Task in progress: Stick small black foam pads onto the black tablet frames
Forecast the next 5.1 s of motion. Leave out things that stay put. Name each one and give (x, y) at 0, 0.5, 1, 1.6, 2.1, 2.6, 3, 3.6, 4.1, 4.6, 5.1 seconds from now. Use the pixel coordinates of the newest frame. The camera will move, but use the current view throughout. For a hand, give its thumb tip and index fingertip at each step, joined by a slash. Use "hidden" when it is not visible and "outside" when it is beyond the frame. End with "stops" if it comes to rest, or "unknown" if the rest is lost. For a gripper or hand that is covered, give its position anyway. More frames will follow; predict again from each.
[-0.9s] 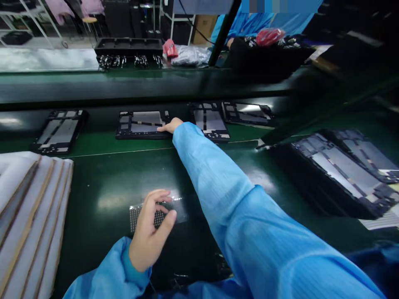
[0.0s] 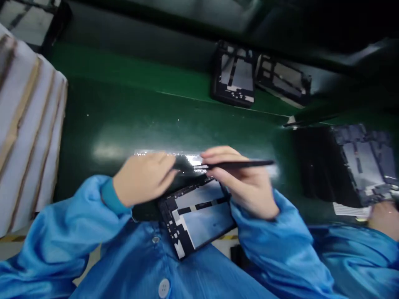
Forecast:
black tweezers: (236, 164) (185, 153) (207, 199) (206, 178) (186, 156) (214, 203) (209, 203) (187, 158) (242, 186) (231, 176) (186, 160)
left hand: (175, 173)/(175, 170) (161, 161)/(158, 161) (166, 163)/(161, 161) (163, 163)/(164, 162) (163, 162)/(164, 163) (164, 162)/(168, 160) (164, 161)/(168, 161) (163, 162)/(167, 161) (165, 160)/(164, 160) (167, 161)/(165, 159) (163, 162)/(165, 159)
right hand: (209, 169)/(205, 159) (171, 162)/(171, 159) (193, 200)/(194, 195) (183, 184)/(179, 176) (173, 164)/(172, 159) (198, 202)/(201, 197) (192, 199)/(191, 192) (172, 167)/(172, 162) (224, 184)/(228, 181) (200, 180)/(199, 173) (173, 169)/(172, 165)

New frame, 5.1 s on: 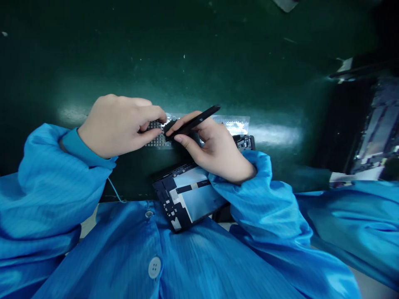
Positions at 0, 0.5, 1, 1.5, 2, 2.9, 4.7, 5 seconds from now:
black tablet frame: (199, 185) (199, 185) (199, 185) (199, 185) (205, 174) (195, 172) outside outside
black tablet frame: hidden hidden hidden hidden hidden hidden (196, 110) (193, 135)
black tweezers: (193, 123) (281, 157) (282, 152) (193, 122) (302, 177) (293, 218) outside outside
left hand: (157, 126)/(160, 123) (159, 123)/(159, 119) (158, 124)/(159, 119) (156, 129)/(159, 120) (197, 162)/(178, 132) (199, 190)/(179, 151) (176, 109)/(168, 86) unknown
right hand: (172, 136)/(170, 130) (247, 153)/(253, 150) (226, 149)/(230, 139) (173, 139)/(170, 133) (276, 175)/(275, 172) (265, 207)/(266, 206) outside/(312, 222) (347, 197)/(335, 175)

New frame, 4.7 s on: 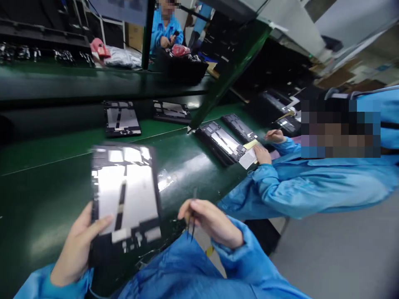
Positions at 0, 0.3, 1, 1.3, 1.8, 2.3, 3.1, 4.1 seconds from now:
black tablet frame: (125, 199) (134, 210) (157, 236) stops
black tweezers: (192, 216) (190, 199) (123, 189) (123, 194) (153, 233) (123, 193) (152, 223) (125, 195)
clear sheet of black foam pads: (131, 203) (131, 203) (140, 204) stops
right hand: (186, 202)/(178, 223) (177, 206)/(175, 199) (117, 203)/(117, 198) (121, 205)/(122, 201) (145, 243)/(138, 237) (117, 209)/(118, 204) (146, 230)/(141, 227) (116, 209)/(118, 204)

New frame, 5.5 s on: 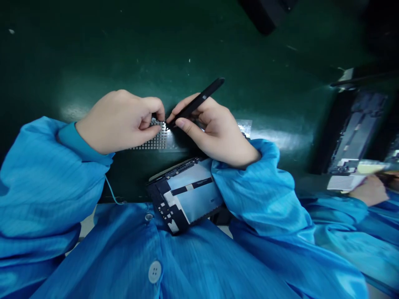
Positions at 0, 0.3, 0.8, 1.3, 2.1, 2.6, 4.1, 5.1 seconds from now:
black tablet frame: (195, 187) (195, 187) (195, 187) (195, 187) (200, 176) (192, 174) outside outside
black tweezers: (196, 102) (214, 101) (269, 151) (195, 109) (295, 200) (291, 205) hidden (194, 114)
left hand: (155, 126)/(159, 123) (156, 125)/(158, 122) (161, 125)/(156, 124) (160, 127)/(158, 124) (188, 186)/(178, 155) (194, 190)/(185, 152) outside (158, 133)/(155, 131)
right hand: (172, 122)/(168, 117) (193, 119)/(187, 118) (233, 151)/(235, 145) (172, 129)/(172, 122) (270, 194)/(270, 193) (258, 197)/(265, 194) unknown

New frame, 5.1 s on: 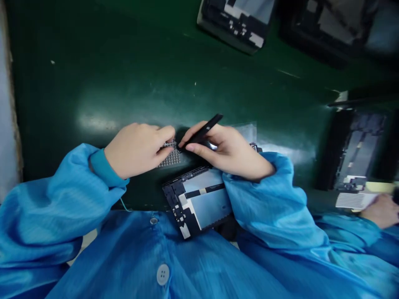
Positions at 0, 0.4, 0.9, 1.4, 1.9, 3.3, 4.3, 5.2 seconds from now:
black tweezers: (201, 133) (205, 134) (233, 188) (233, 173) (207, 139) (206, 141) (276, 168) (240, 135)
right hand: (182, 145)/(181, 140) (182, 147)/(179, 144) (207, 182)/(210, 178) (193, 174)/(191, 165) (185, 152)/(180, 148) (186, 153)/(183, 148) (242, 163)/(242, 158) (214, 148)/(209, 147)

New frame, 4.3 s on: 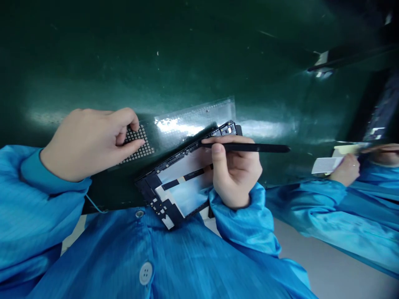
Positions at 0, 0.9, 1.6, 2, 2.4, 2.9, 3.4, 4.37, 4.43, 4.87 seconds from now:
black tablet frame: (188, 175) (188, 175) (188, 175) (188, 175) (188, 175) (206, 172) (200, 170) outside outside outside
black tweezers: (246, 147) (204, 114) (254, 148) (174, 134) (200, 120) (285, 195) (275, 198) hidden hidden hidden
left hand: (138, 137)/(130, 135) (134, 136)/(132, 132) (136, 141)/(132, 134) (138, 145)/(134, 131) (139, 143)/(132, 130) (185, 192)/(171, 150) (183, 196)/(170, 146) (150, 179)/(167, 154) (139, 182)/(154, 155) unknown
right hand: (214, 146)/(214, 140) (178, 133)/(176, 132) (215, 142)/(216, 136) (154, 149)/(150, 144) (176, 141)/(175, 140) (258, 187)/(259, 186) (247, 186)/(253, 184) outside outside unknown

